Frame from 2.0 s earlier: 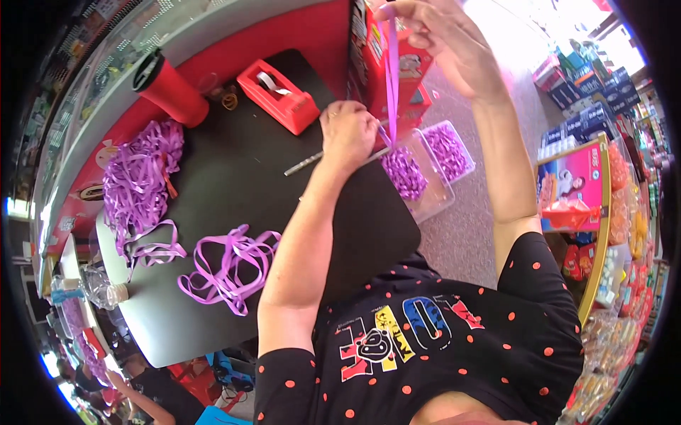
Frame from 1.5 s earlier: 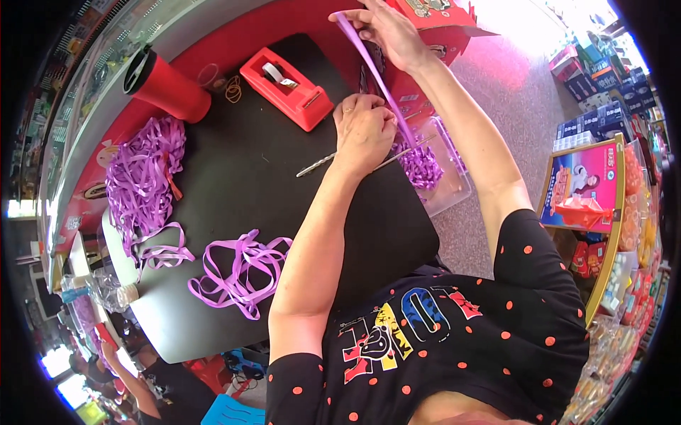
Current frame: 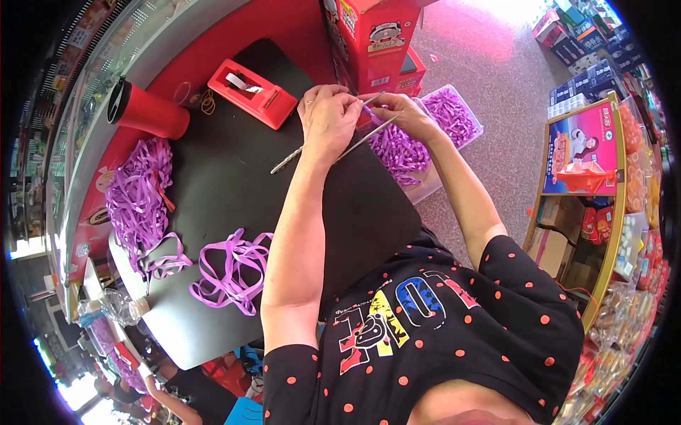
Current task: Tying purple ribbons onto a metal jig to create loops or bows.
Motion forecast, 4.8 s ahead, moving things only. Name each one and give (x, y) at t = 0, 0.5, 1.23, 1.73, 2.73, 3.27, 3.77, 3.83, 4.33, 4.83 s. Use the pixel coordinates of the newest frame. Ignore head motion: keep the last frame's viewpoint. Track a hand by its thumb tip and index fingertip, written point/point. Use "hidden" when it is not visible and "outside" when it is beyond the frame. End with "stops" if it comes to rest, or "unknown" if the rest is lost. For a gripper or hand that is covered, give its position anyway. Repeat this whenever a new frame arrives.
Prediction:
purple ribbon: (370, 113) (371, 118) (376, 131) (381, 131) (371, 140) (390, 166) (404, 170) (409, 170) (378, 127) (349, 83)
right hand: (373, 111)/(362, 103) (369, 119)/(362, 116) (394, 154)/(393, 150) (387, 146)/(385, 145) (390, 172)/(387, 166) (428, 233)/(428, 228) (447, 241)/(448, 226) (456, 243)/(457, 228) (545, 111)/(505, 42) (304, 14)/(297, 12)

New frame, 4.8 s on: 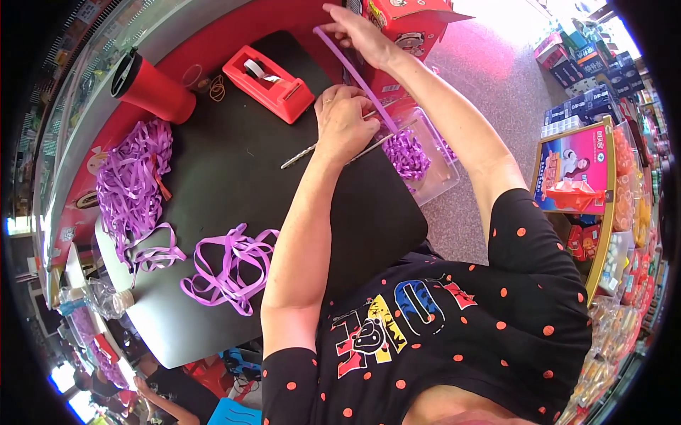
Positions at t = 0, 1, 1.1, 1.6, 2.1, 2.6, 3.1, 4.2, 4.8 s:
purple ribbon: (364, 87) (409, 155) (412, 153) (416, 145) (412, 153) (413, 142) (396, 123) (411, 153) (409, 132)
left hand: (370, 122)/(368, 109) (367, 117)/(370, 109) (367, 117)/(370, 108) (370, 119)/(374, 109) (368, 119)/(372, 108) (369, 119)/(372, 109) (368, 119)/(372, 111) (365, 117)/(370, 108) (380, 129)/(382, 124)
right hand: (328, 13)/(319, 10) (469, 182)/(454, 173) (474, 178)/(459, 168) (486, 134)/(464, 132) (462, 180)/(451, 177) (475, 139)/(456, 133) (432, 59)/(393, 53) (456, 202)/(456, 185) (480, 130)/(451, 108)

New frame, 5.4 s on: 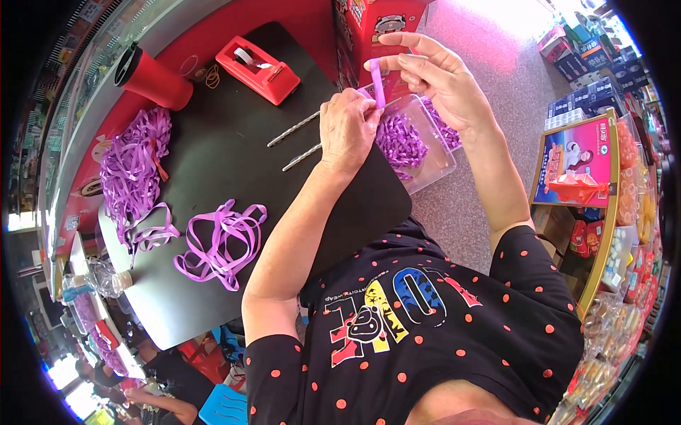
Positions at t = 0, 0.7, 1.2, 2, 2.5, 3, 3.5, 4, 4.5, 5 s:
purple ribbon: (378, 89) (393, 129) (396, 124) (358, 81) (359, 90) (370, 107) (371, 104) (373, 103) (376, 102) (379, 101)
left hand: (381, 112)/(371, 110) (375, 111)/(374, 109) (376, 111)/(375, 109) (380, 112)/(365, 104) (377, 113)/(353, 105) (350, 87)/(344, 95) (399, 131)/(409, 146) (366, 107)/(396, 101) unknown
right hand: (405, 57)/(384, 41) (425, 158)/(409, 149) (429, 156)/(425, 144) (346, 35)/(341, 34) (355, 47)/(342, 54) (404, 118)/(396, 115) (388, 98)/(387, 93) (390, 92)/(391, 90) (281, 48)/(285, 47) (269, 50)/(281, 53)

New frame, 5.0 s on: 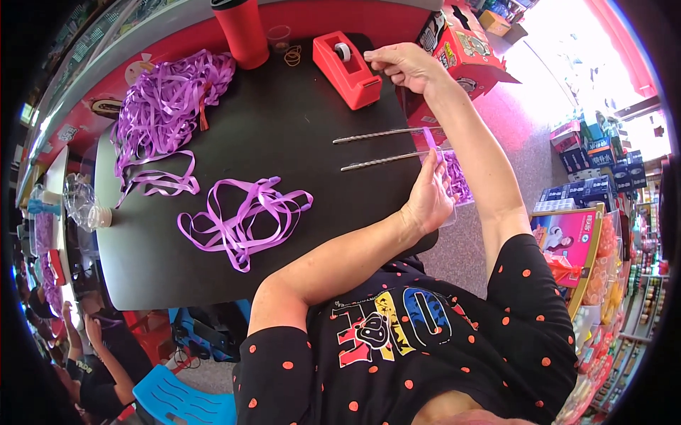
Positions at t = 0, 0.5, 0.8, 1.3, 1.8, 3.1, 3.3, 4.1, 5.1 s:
purple ribbon: (431, 142) (430, 141) (421, 154) (429, 143) stops
piece of clear tape: (364, 56) (368, 82) (379, 88) (445, 159) (448, 172) (456, 157) (433, 142) hidden hidden
left hand: (428, 147)/(435, 154) (430, 146)/(448, 147) (431, 147)/(446, 145) (447, 161)/(438, 150) (448, 171)/(431, 150) (452, 173)/(427, 150) (452, 173)/(430, 151) (452, 174)/(430, 153) (449, 182)/(431, 155)
right hand: (364, 59)/(370, 67) (378, 86)/(379, 90) (382, 91)/(388, 88) (450, 160)/(445, 160) (453, 175)/(452, 174) (461, 161)/(459, 159) (441, 139)/(438, 139) (427, 142)/(435, 139) (425, 143)/(411, 143)

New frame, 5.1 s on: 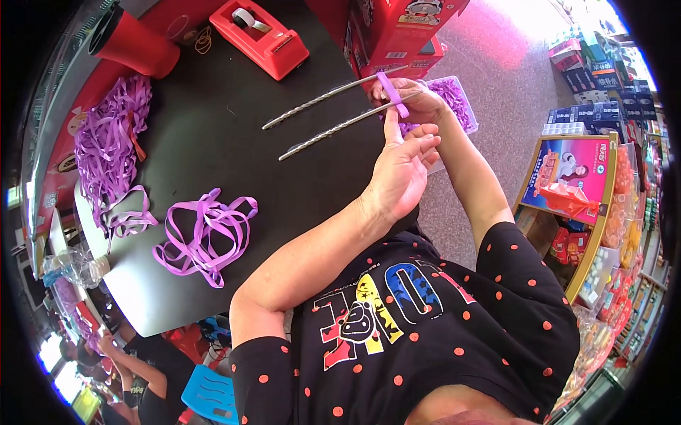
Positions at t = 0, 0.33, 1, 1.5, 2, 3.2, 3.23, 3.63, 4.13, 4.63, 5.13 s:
left hand: (427, 138)/(401, 103) (427, 138)/(399, 102) (428, 138)/(396, 105) (428, 139)/(398, 105) (426, 138)/(400, 100) (413, 129)/(404, 94) (413, 129)/(404, 93) (412, 131)/(402, 92) stops
right hand: (392, 89)/(374, 92) (399, 83)/(382, 84) (395, 91)/(378, 90) (394, 86)/(379, 89) (403, 75)/(395, 86) (393, 79)/(387, 89) (393, 80)/(387, 90) (396, 65)/(385, 84) (398, 78)/(389, 84) (380, 95)/(368, 98) (400, 88)/(406, 83)

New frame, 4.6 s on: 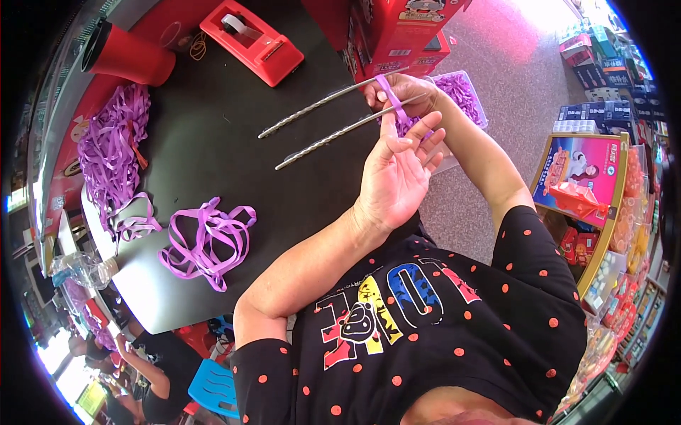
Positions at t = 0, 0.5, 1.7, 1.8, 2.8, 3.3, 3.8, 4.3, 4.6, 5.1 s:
purple ribbon: (390, 97) (388, 93) (392, 94) (392, 94) (420, 63) hidden hidden hidden hidden hidden
purple ribbon: hidden hidden hidden hidden (206, 273) (206, 273) (202, 270) (150, 352) (114, 373) (467, 121)
left hand: (407, 139)/(403, 98) (408, 139)/(399, 97) (417, 142)/(409, 96) (417, 142)/(409, 95) (265, 278)/(251, 253) (187, 261)/(181, 255) (224, 271)/(215, 266) (122, 345)/(118, 330) (82, 350)/(86, 330) (504, 63)/(484, 57)
right hand: (381, 96)/(369, 100) (401, 91)/(408, 84) (407, 79)/(407, 77) (408, 81)/(408, 78) (407, 62)/(413, 65) (438, 94)/(432, 93) (484, 111)/(477, 103) (381, 142)/(367, 132) (403, 152)/(389, 135) (523, 68)/(505, 38)

